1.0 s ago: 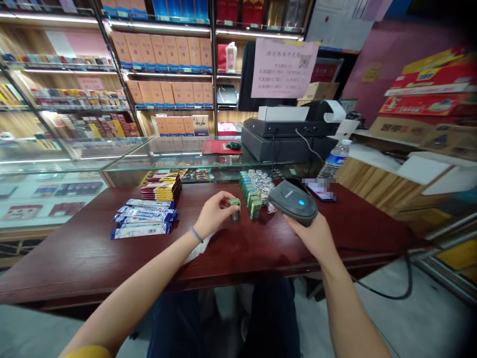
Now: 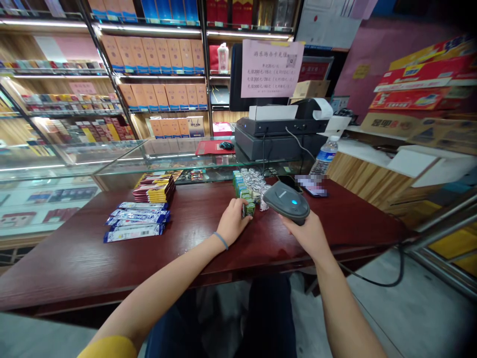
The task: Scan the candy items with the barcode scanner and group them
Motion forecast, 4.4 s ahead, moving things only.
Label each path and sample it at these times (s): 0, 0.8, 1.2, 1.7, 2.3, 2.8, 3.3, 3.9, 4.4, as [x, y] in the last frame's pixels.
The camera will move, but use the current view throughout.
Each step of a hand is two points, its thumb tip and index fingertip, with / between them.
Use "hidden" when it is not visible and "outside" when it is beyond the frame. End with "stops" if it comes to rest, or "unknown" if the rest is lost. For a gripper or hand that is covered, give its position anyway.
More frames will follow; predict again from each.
gray barcode scanner: [287, 203] [266, 194] [229, 190] [227, 200] [227, 199] [232, 194] [225, 198] [223, 200] [237, 189]
brown and yellow chocolate bar: hidden hidden hidden hidden [147, 184] [152, 169] [179, 178] [178, 178] [189, 184]
left hand: [248, 217]/[248, 206] [193, 191]/[191, 184] [141, 179]/[141, 176] [152, 197]/[158, 185] [141, 190]/[149, 186] [160, 170]/[156, 170] [181, 185]/[179, 187] [182, 186]/[180, 187] [188, 185]/[185, 182]
right hand: [279, 215]/[280, 211] [251, 209]/[255, 204] [220, 207]/[228, 207] [219, 212]/[222, 213] [219, 211]/[226, 216] [224, 207]/[227, 211] [218, 209]/[219, 204] [219, 213]/[215, 203] [229, 202]/[233, 206]

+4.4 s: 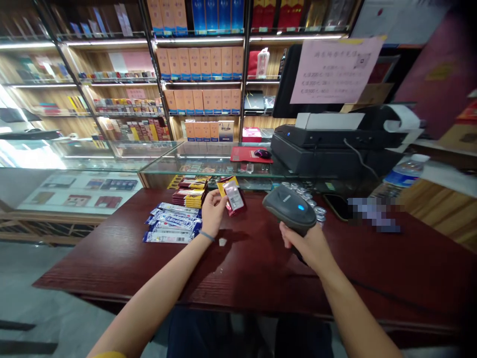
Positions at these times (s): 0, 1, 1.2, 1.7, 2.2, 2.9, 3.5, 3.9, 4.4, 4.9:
gray barcode scanner: [291, 211] [337, 208] [336, 207] [328, 204] [295, 203] [301, 206] [296, 206] [285, 211] [273, 217] [304, 203]
brown and yellow chocolate bar: [231, 195] [257, 197] stops
brown and yellow chocolate bar: hidden hidden hidden hidden hidden [189, 184] [222, 180] [222, 184] [221, 184] [233, 183]
left hand: [229, 196]/[224, 192] [262, 205]/[266, 203] [262, 205]/[265, 204] [229, 189]/[235, 183] [191, 201]/[197, 194] [185, 189]/[192, 186] [220, 187]/[217, 187] [221, 192]/[218, 191] [221, 191]/[217, 191] [231, 186]/[227, 184]
right hand: [279, 225]/[283, 231] [319, 219]/[321, 228] [318, 219]/[321, 227] [309, 217]/[313, 226] [280, 217]/[284, 224] [283, 219]/[287, 227] [282, 219]/[286, 227] unknown

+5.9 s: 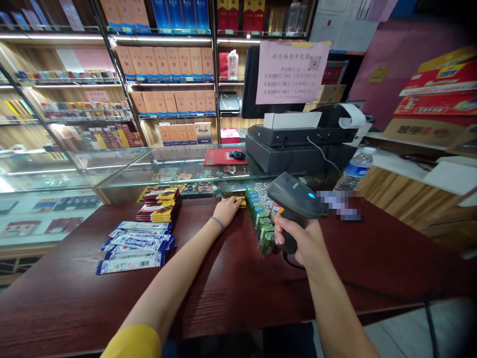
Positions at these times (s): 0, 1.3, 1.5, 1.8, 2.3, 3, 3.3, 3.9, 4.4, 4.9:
gray barcode scanner: [296, 202] [247, 211] [248, 216] [249, 219] [261, 216] [244, 222] [239, 227] [249, 218] [288, 208] [302, 208]
brown and yellow chocolate bar: hidden hidden hidden [151, 214] [147, 198] [162, 201] [164, 201] [176, 197] [228, 195] [234, 198]
left hand: [236, 206]/[242, 201] [158, 211]/[164, 205] [160, 215]/[167, 208] [156, 212]/[162, 207] [151, 198]/[153, 193] [176, 206]/[173, 199] [177, 206]/[174, 198] [181, 197]/[178, 195] [226, 198]/[230, 193] [236, 201]/[238, 200]
right hand: [275, 217]/[277, 217] [237, 230]/[243, 235] [237, 232]/[244, 239] [237, 235]/[241, 243] [245, 231]/[250, 240] [234, 240]/[239, 244] [236, 244]/[236, 245] [242, 237]/[244, 239] [273, 226]/[276, 232] [283, 222]/[286, 229]

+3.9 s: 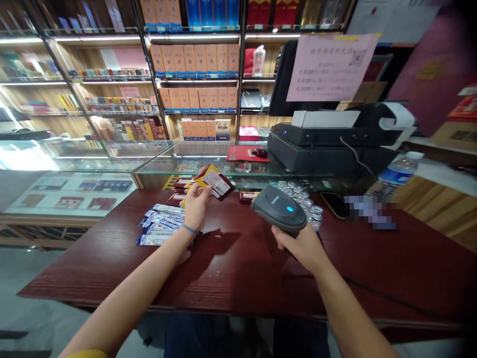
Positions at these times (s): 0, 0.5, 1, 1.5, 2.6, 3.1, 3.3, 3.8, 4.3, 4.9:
gray barcode scanner: [279, 211] [323, 204] [338, 206] [336, 207] [307, 202] [305, 205] [304, 203] [297, 201] [266, 214] [285, 207]
brown and yellow chocolate bar: [215, 183] [254, 188] [255, 193] stops
brown and yellow chocolate bar: hidden hidden hidden hidden [190, 181] [191, 181] [192, 180] [196, 173] [208, 187] [211, 188]
left hand: [213, 186]/[209, 184] [250, 191]/[254, 187] [258, 196]/[259, 196] [258, 200]/[262, 197] [184, 185]/[189, 180] [185, 189]/[190, 187] [180, 187]/[187, 187] [199, 179]/[193, 176] [213, 194]/[211, 192] [216, 195]/[213, 193]
right hand: [271, 228]/[273, 230] [304, 220]/[307, 226] [316, 218]/[318, 225] [315, 219]/[316, 226] [289, 216]/[293, 223] [286, 217]/[289, 222] [286, 216]/[290, 221] [283, 214]/[286, 223] [262, 231]/[264, 230] unknown

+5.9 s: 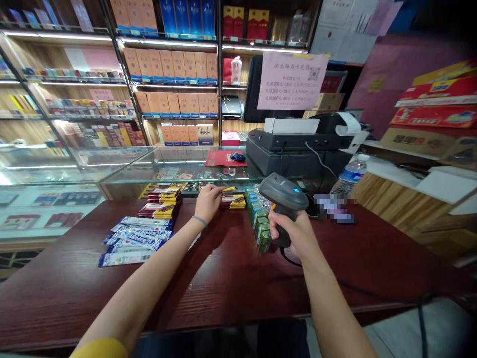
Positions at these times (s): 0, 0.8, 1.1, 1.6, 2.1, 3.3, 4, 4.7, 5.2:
gray barcode scanner: [284, 199] [291, 198] [290, 198] [282, 204] [255, 216] [255, 210] [232, 223] [233, 223] [280, 199]
brown and yellow chocolate bar: [223, 190] [233, 196] stops
brown and yellow chocolate bar: hidden hidden hidden hidden [155, 211] [174, 181] [188, 197] [189, 198] [210, 194]
left hand: [220, 193]/[225, 189] [232, 203]/[239, 199] [233, 204]/[240, 198] [175, 187]/[176, 183] [158, 215]/[166, 207] [179, 187]/[178, 184] [194, 203]/[191, 199] [196, 204]/[192, 200] [203, 202]/[206, 198]
right hand: [268, 212]/[273, 221] [274, 210]/[279, 220] [274, 210]/[278, 219] [264, 217]/[268, 225] [240, 230]/[246, 237] [242, 225]/[247, 229] [230, 239]/[230, 227] [232, 237]/[232, 226] [264, 210]/[268, 215]

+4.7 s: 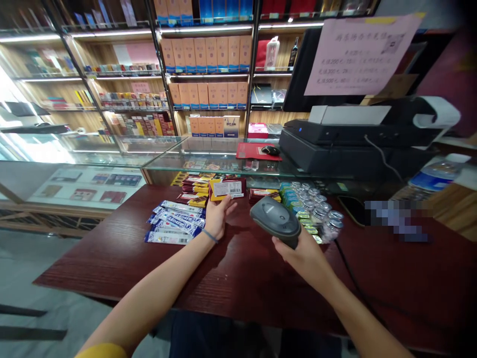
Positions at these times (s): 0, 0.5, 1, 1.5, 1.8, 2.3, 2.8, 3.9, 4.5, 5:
gray barcode scanner: [276, 221] [342, 201] [362, 199] [357, 200] [355, 200] [347, 206] [335, 211] [327, 211] [322, 211] hidden
brown and yellow chocolate bar: [227, 189] [248, 187] [268, 191] stops
brown and yellow chocolate bar: hidden hidden hidden hidden hidden [193, 198] [194, 198] [201, 189] [217, 181] [226, 187]
left hand: [232, 196]/[227, 191] [240, 195]/[242, 190] [265, 195]/[268, 192] [266, 198]/[273, 193] [265, 199]/[274, 193] [187, 190]/[188, 186] [189, 206]/[191, 191] [199, 197]/[201, 179] [229, 194]/[226, 175] [240, 200]/[238, 183]
right hand: [274, 236]/[274, 224] [320, 212]/[323, 218] [333, 209]/[335, 214] [329, 210]/[332, 220] [328, 211]/[332, 221] [318, 217]/[323, 222] [305, 222]/[309, 227] [301, 222]/[308, 231] [300, 224]/[305, 231] unknown

